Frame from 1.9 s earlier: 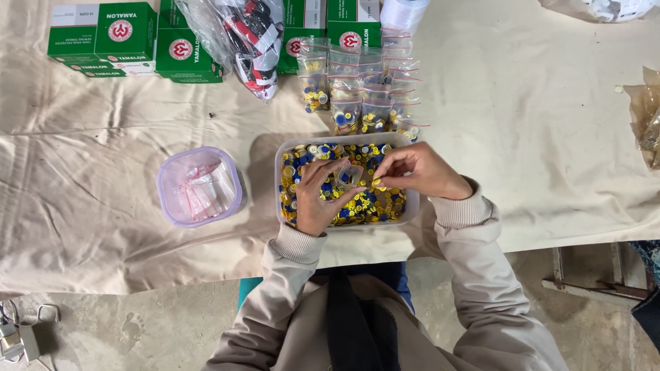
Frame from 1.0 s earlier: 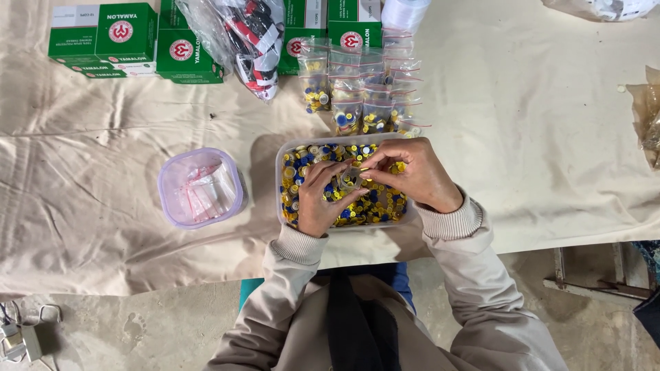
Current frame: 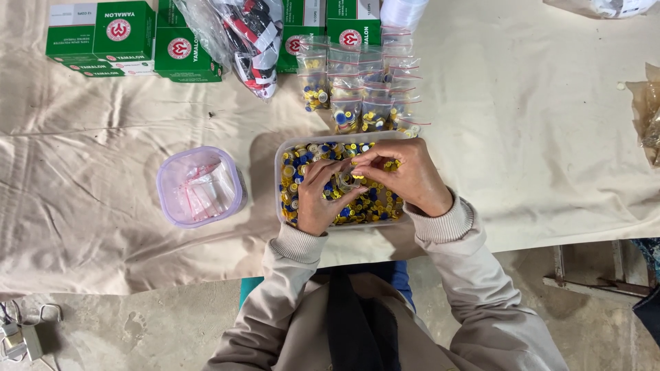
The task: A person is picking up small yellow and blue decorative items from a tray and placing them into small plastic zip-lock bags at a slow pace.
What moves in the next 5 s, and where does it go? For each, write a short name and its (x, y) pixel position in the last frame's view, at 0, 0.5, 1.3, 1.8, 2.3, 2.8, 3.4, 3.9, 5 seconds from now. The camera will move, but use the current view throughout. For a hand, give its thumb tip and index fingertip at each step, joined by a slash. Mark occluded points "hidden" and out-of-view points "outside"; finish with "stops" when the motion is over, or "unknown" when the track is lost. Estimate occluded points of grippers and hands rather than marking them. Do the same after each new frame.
pinch of yellow buttons: hidden hidden hidden hidden (363, 181) (361, 177) (356, 171) (354, 167) hidden
right hand: (354, 170)/(351, 160) (352, 160)/(350, 157) (358, 194)/(358, 189) (361, 192)/(358, 189) (360, 182)/(356, 175) (363, 175)/(355, 170) (353, 172)/(352, 157) (353, 170)/(352, 156) (365, 198)/(362, 199)

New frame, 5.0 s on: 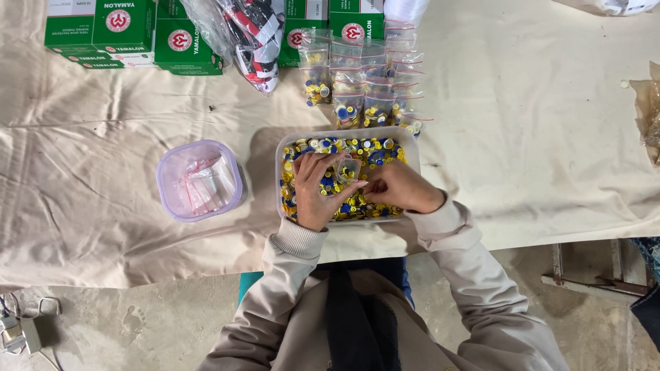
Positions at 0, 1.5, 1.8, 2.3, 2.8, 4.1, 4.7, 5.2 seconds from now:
right hand: (366, 194)/(363, 195) (370, 165)/(367, 161) (361, 202)/(363, 190) (372, 179)/(371, 174) (363, 168)/(361, 164) (356, 188)/(366, 193) (371, 168)/(368, 161) (355, 173)/(356, 162)

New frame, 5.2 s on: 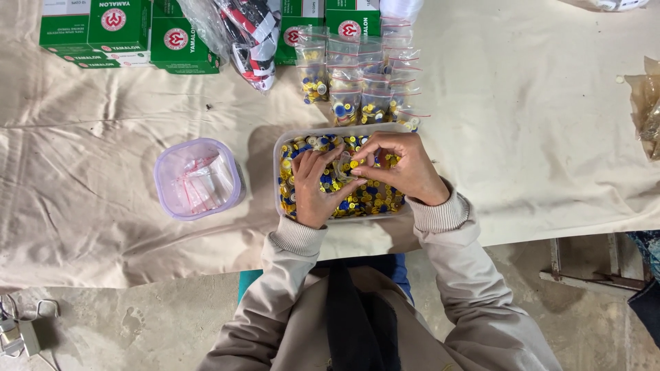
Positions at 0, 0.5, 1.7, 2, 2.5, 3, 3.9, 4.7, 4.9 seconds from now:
small zip-lock bag of buttons: (346, 166) (346, 166) (325, 79) (311, 82) (315, 90) stops
small clear zip-lock bag: hidden hidden hidden hidden hidden hidden (333, 205) (344, 186) (348, 208)
left hand: (360, 176)/(343, 148) (360, 175)/(343, 148) (342, 86)/(315, 42) (279, 83)/(257, 57) (155, 148)/(155, 147) (204, 199)/(181, 179) (341, 214)/(319, 196) (339, 197)/(339, 200) (348, 208)/(347, 212)
right hand: (353, 169)/(354, 158) (351, 169)/(350, 150) (339, 77)/(338, 57) (318, 71)/(308, 52) (319, 86)/(310, 74) (315, 80)/(314, 65) (334, 221)/(336, 183) (345, 208)/(359, 190) (342, 220)/(346, 204)

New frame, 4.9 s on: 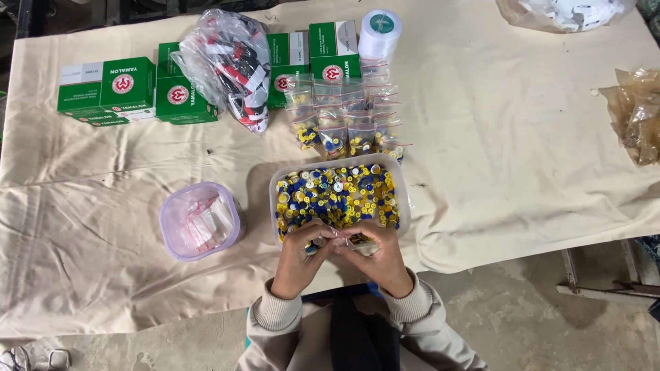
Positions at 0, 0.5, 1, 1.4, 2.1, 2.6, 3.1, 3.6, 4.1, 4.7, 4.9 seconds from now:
small clear zip-lock bag: (339, 237) (345, 223) (326, 205) (336, 212) (348, 208) (308, 181) (316, 184) (340, 196) stops
pinch of yellow and white buttons: hidden hidden hidden hidden hidden hidden hidden (371, 202) (350, 182) (344, 182) (343, 183)
left hand: (340, 237)/(339, 241) (345, 228)/(339, 236) (350, 217)/(348, 224) (312, 208)/(316, 198) (354, 212)/(351, 196) (321, 186)/(296, 164) (332, 192)/(306, 167) (352, 204)/(334, 178) (357, 202)/(339, 184) (352, 200)/(338, 184) (352, 199)/(337, 185)
right hand: (335, 249)/(337, 233) (357, 214)/(350, 209) (350, 213)/(346, 209) (355, 220)/(354, 223) (344, 214)/(349, 204) (339, 222)/(336, 220) (319, 237)/(319, 233) (368, 201)/(363, 195) (354, 186)/(346, 177) (348, 184)/(340, 178) (345, 187)/(340, 179)

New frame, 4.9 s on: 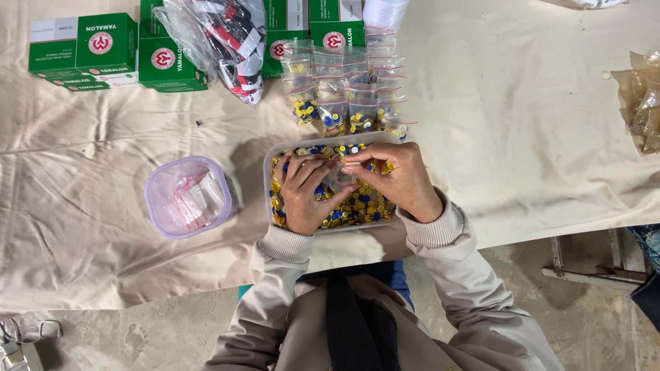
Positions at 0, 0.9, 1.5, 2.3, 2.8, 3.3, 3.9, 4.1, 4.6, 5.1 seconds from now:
small clear zip-lock bag: (341, 176) (341, 172) (327, 169) (343, 175) (344, 176) (343, 174) (331, 169) (333, 168) (335, 169) (345, 177)
left hand: (352, 180)/(336, 164) (349, 177)/(334, 157) (339, 172)/(319, 150) (353, 180)/(338, 155) (355, 181)/(339, 159) (352, 179)/(337, 159) (341, 174)/(327, 153) (343, 173)/(328, 152) (347, 175)/(330, 152) (355, 183)/(339, 159)
right hand: (346, 167)/(341, 158) (351, 165)/(347, 145) (328, 208)/(332, 205) (359, 173)/(353, 162) (351, 168)/(352, 162) (353, 168)/(352, 162) (357, 176)/(354, 172) (348, 211)/(349, 205) (345, 200)/(344, 200) (364, 175)/(359, 167)

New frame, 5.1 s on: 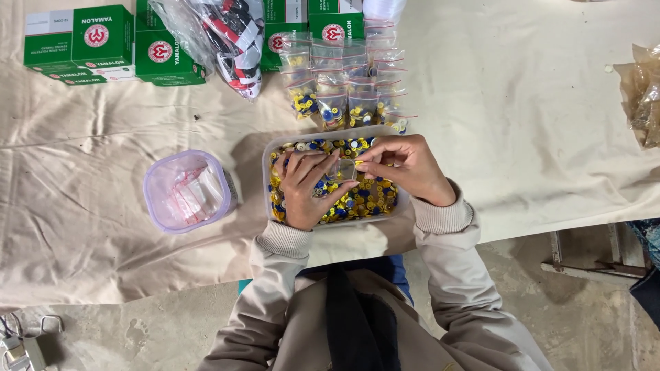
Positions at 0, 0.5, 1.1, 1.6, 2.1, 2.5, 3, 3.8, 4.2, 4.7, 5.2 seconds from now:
small clear zip-lock bag: (344, 170) (345, 169) (342, 171) (330, 163) (329, 162) (331, 164) (331, 165) (340, 167) (333, 165) (334, 166) (343, 171)
left hand: (354, 176)/(338, 152) (353, 177)/(337, 157) (352, 175)/(338, 154) (342, 168)/(325, 146) (341, 168)/(319, 142) (345, 170)/(321, 143) (343, 171)/(321, 143) (348, 174)/(331, 148) (346, 172)/(327, 147) (347, 172)/(328, 147) (354, 177)/(337, 156)
right hand: (363, 168)/(358, 160) (358, 171)/(353, 158) (340, 169)/(344, 156) (353, 148)/(353, 148) (324, 206)/(335, 203) (326, 200)/(338, 203) (351, 176)/(346, 170) (347, 165)/(350, 160) (349, 186)/(347, 184) (340, 208)/(340, 204) (354, 165)/(356, 157)

